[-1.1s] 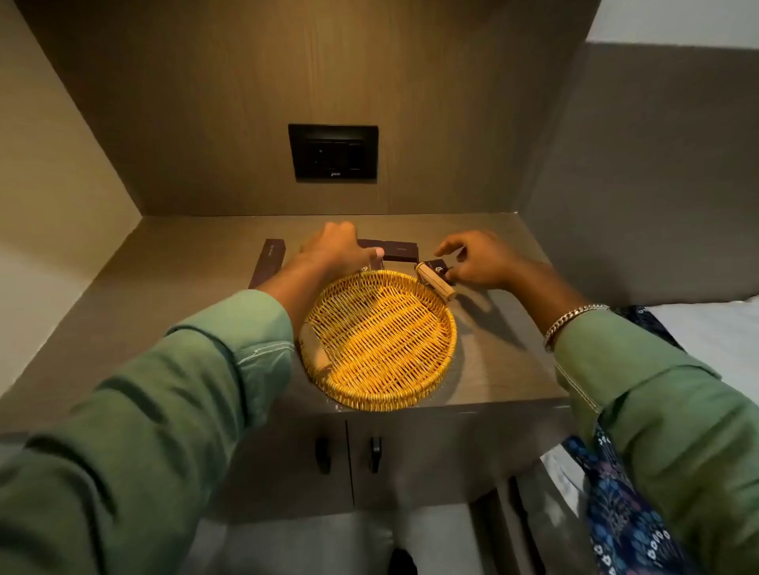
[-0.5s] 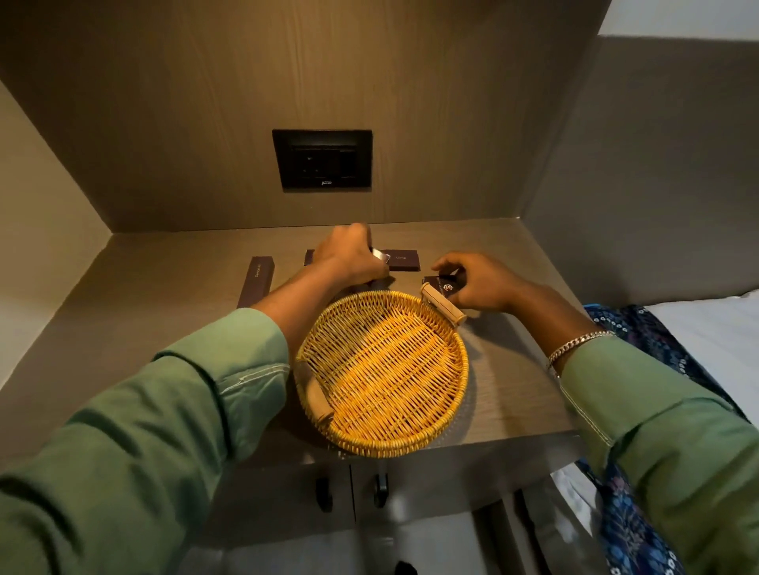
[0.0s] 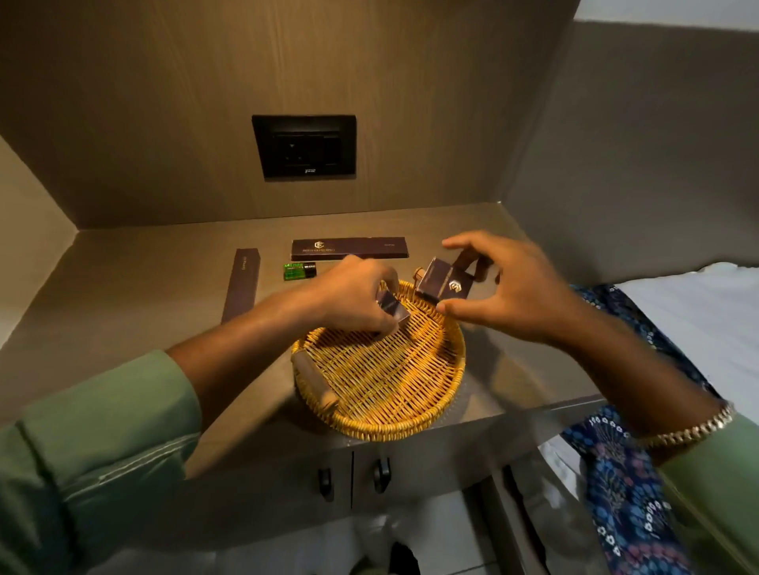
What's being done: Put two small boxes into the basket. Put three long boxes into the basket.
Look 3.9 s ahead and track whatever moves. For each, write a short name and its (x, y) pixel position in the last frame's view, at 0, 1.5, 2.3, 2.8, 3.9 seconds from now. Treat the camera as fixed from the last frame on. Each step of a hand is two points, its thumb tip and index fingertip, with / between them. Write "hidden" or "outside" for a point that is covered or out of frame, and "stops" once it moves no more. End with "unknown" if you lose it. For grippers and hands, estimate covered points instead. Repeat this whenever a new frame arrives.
small dark brown box: (393, 307) (380, 345) stops
small dark brown box: (445, 282) (420, 378) stops
long dark brown box: (242, 286) (240, 318) (341, 355) stops
long dark brown box: (350, 248) (344, 246) (384, 224) (396, 299) (393, 305)
left hand: (400, 325)/(398, 290) (252, 268)/(238, 260) (333, 287)/(288, 254) (322, 308)/(292, 285) (312, 339)/(301, 316)
right hand: (437, 319)/(436, 254) (362, 258)/(351, 229) (388, 254)/(379, 192) (390, 326)/(381, 264) (302, 276)/(287, 259)

